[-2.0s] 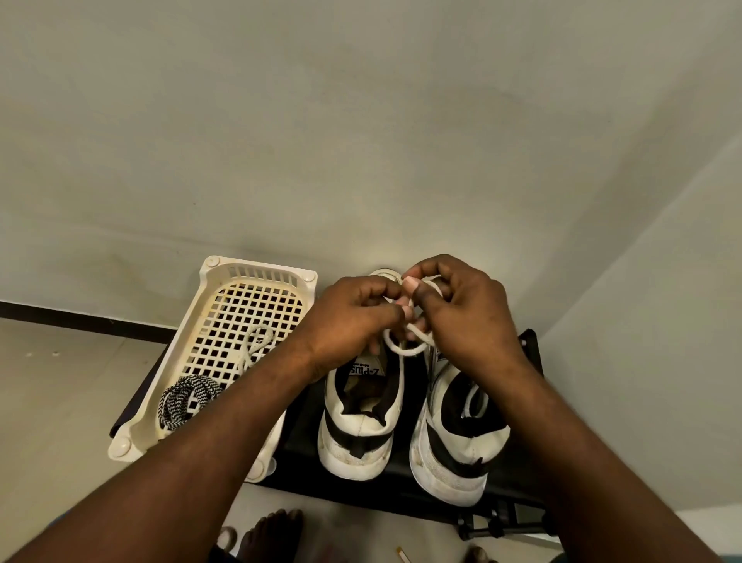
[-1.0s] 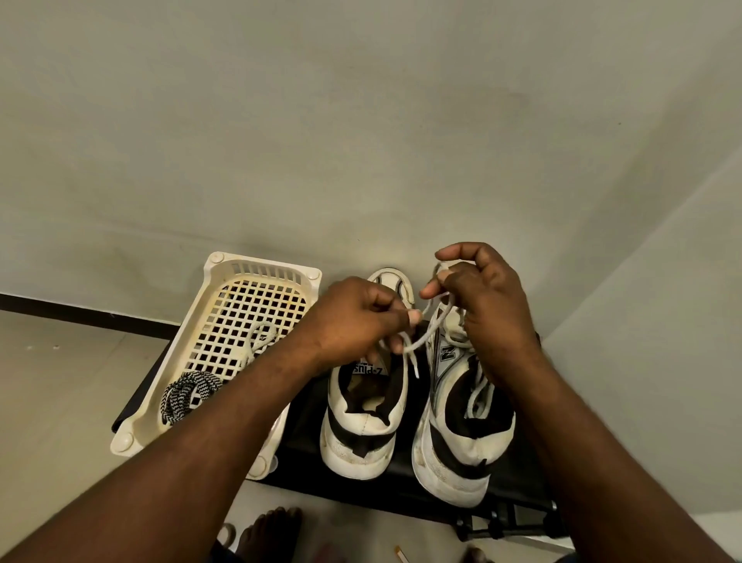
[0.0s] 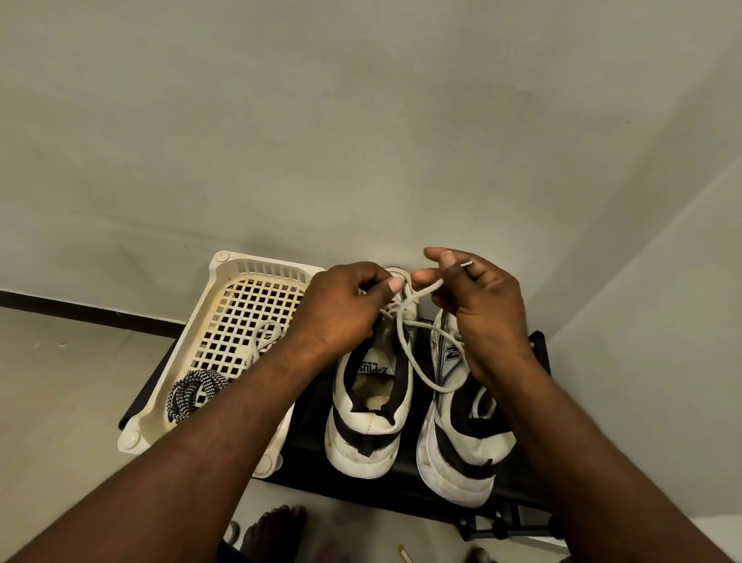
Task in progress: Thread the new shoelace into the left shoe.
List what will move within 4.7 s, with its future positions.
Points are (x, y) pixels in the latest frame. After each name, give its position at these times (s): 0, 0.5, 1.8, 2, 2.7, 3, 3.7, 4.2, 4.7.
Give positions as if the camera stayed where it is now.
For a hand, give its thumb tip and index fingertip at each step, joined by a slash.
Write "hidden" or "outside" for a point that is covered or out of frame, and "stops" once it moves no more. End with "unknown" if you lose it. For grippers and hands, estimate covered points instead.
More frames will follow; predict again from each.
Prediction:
white shoelace: (408, 318) (417, 326) (379, 318) (375, 318) (365, 313) (352, 322) (350, 325) (354, 325) (366, 317)
left hand: (398, 278)/(396, 291) (429, 343)/(392, 314) (352, 332)/(354, 320) (356, 331)/(355, 320) (344, 275)/(349, 289) (342, 280)/(343, 294) (341, 314)/(329, 328) (331, 329)/(330, 350) (348, 315)/(344, 323)
right hand: (448, 256)/(434, 250) (409, 278)/(412, 288) (375, 317)/(372, 317) (374, 316)/(370, 317) (376, 329)/(371, 299) (377, 325)/(372, 297) (371, 329)/(370, 297) (370, 333)/(369, 294) (400, 291)/(396, 282)

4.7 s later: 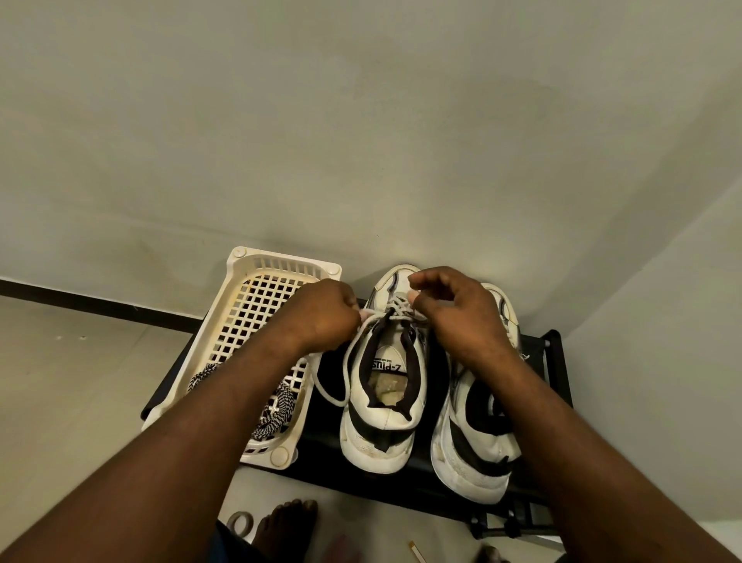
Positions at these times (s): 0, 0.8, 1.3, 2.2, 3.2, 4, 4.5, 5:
white shoelace: (383, 313) (384, 299) (402, 305) (412, 314) (414, 311) (409, 315) (414, 316) (430, 311)
left hand: (365, 311)/(361, 318) (332, 288)/(346, 287) (399, 296)/(417, 277) (410, 317)/(409, 319) (415, 312)/(411, 325) (403, 317)/(403, 334) (408, 313)/(411, 335) (418, 311)/(407, 325)
right hand: (417, 287)/(413, 278) (438, 258)/(433, 256) (406, 285)/(405, 287) (435, 338)/(430, 335) (426, 335)/(422, 328) (412, 335)/(419, 325) (425, 322)/(424, 326) (463, 282)/(457, 285)

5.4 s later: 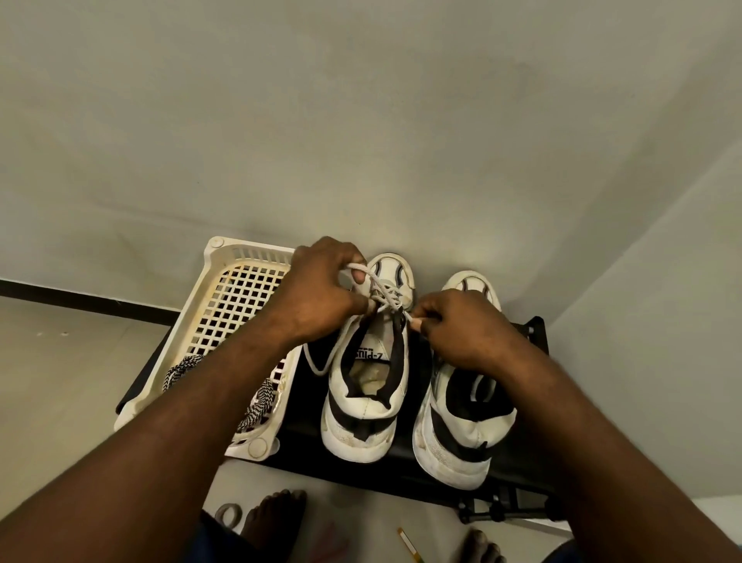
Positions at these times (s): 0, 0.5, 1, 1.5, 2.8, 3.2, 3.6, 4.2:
white shoelace: (387, 297) (390, 304) (385, 302) (392, 295) (390, 300) (392, 300) (380, 303) (368, 311)
left hand: (373, 304)/(360, 283) (367, 293)/(351, 274) (379, 328)/(362, 286) (382, 256)/(367, 277) (388, 286)/(378, 307) (393, 286)/(371, 310) (379, 323)/(365, 318) (343, 315)/(347, 316)
right hand: (414, 316)/(410, 323) (435, 255)/(437, 259) (416, 286)/(416, 296) (437, 255)/(409, 257) (380, 303)/(376, 282) (381, 306)/(377, 277) (385, 307)/(380, 301) (371, 310)/(366, 305)

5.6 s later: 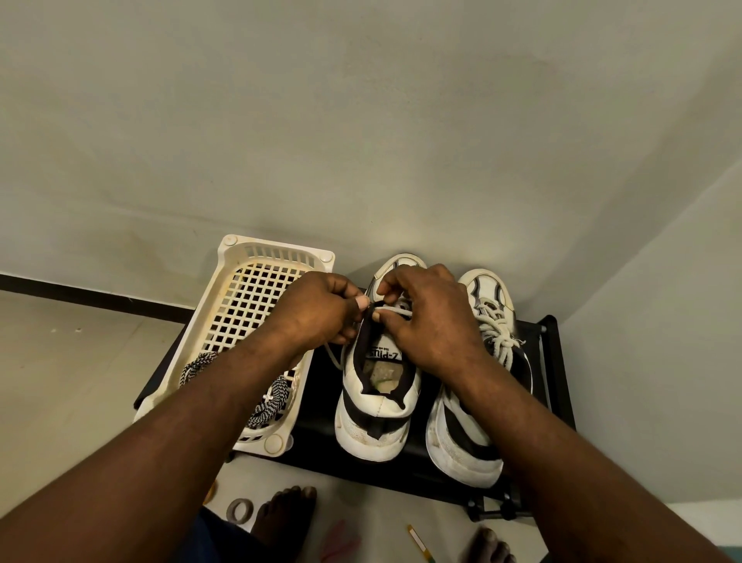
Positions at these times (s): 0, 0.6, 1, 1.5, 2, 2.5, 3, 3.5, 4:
white shoelace: (385, 308) (370, 309) (358, 311) (381, 307) (356, 289) (387, 290) (403, 299) (403, 299) (401, 307)
left hand: (359, 295)/(363, 303) (350, 303)/(341, 325) (341, 256)/(332, 273) (364, 306)/(355, 320) (351, 235)/(381, 218) (361, 278)/(353, 291) (397, 289)/(405, 270) (400, 285)/(397, 284) (394, 311)/(397, 309)
right hand: (377, 314)/(382, 291) (378, 317)/(385, 289) (379, 316)/(382, 285) (377, 327)/(385, 278) (386, 277)/(401, 267) (429, 247)/(413, 247) (408, 279)/(400, 278) (412, 280)/(414, 271) (398, 338)/(412, 325)

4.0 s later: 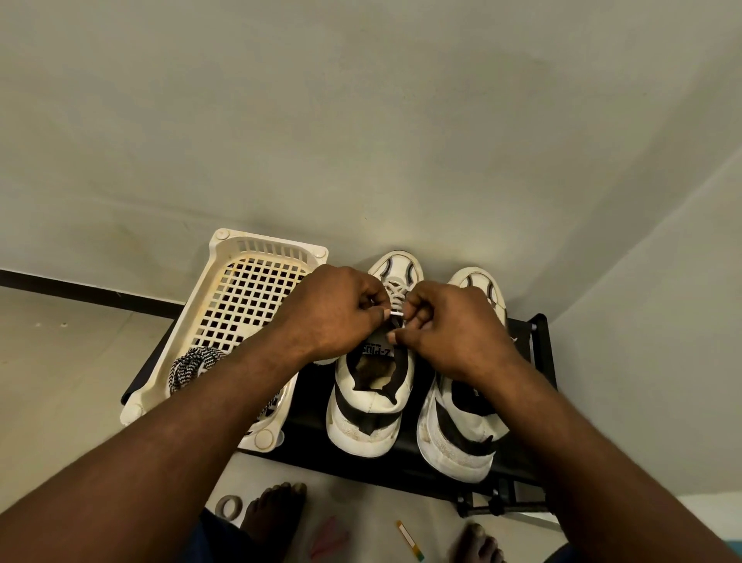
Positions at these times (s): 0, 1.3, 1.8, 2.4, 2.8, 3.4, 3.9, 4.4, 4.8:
white shoelace: (395, 303) (401, 301) (403, 304) (397, 297) (410, 308) (407, 301) (403, 297) (409, 281) (412, 247)
left hand: (388, 307)/(391, 305) (397, 306)/(394, 313) (386, 324)/(392, 313) (392, 304)/(360, 265) (391, 314)/(369, 292) (393, 313)/(364, 317) (374, 280)/(380, 287) (342, 99)/(397, 78) outside
right hand: (392, 334)/(406, 321) (416, 320)/(411, 316) (437, 270)/(435, 274) (413, 306)/(415, 322) (432, 270)/(444, 261) (421, 291)/(422, 298) (438, 256)/(421, 268) (511, 106)/(490, 124) outside

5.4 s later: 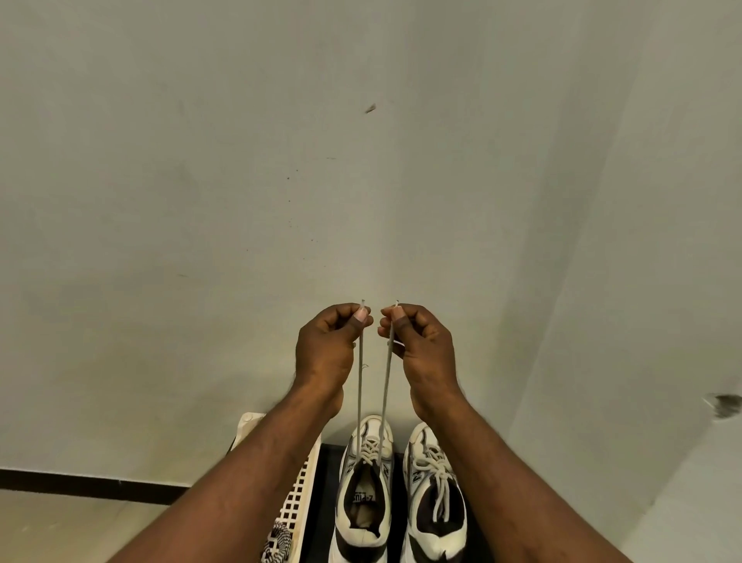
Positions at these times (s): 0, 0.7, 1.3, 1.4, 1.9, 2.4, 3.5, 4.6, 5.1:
white shoelace: (372, 424) (377, 447) (373, 452) (374, 453) (375, 451) (372, 458) (372, 457) (372, 448) (372, 449)
left hand: (361, 312)/(365, 307) (382, 411)/(378, 406) (372, 430)/(369, 432) (374, 433)/(370, 434) (374, 425)/(373, 432) (332, 397)/(332, 407) (354, 462)/(359, 445) (360, 421)/(364, 428) (364, 417)/(370, 421)
right hand: (397, 310)/(385, 310) (384, 408)/(383, 400) (382, 434)/(380, 431) (383, 434)/(386, 429) (388, 437)/(386, 427) (426, 414)/(416, 418) (388, 458)/(395, 450) (390, 419)/(379, 421) (381, 422)/(374, 414)

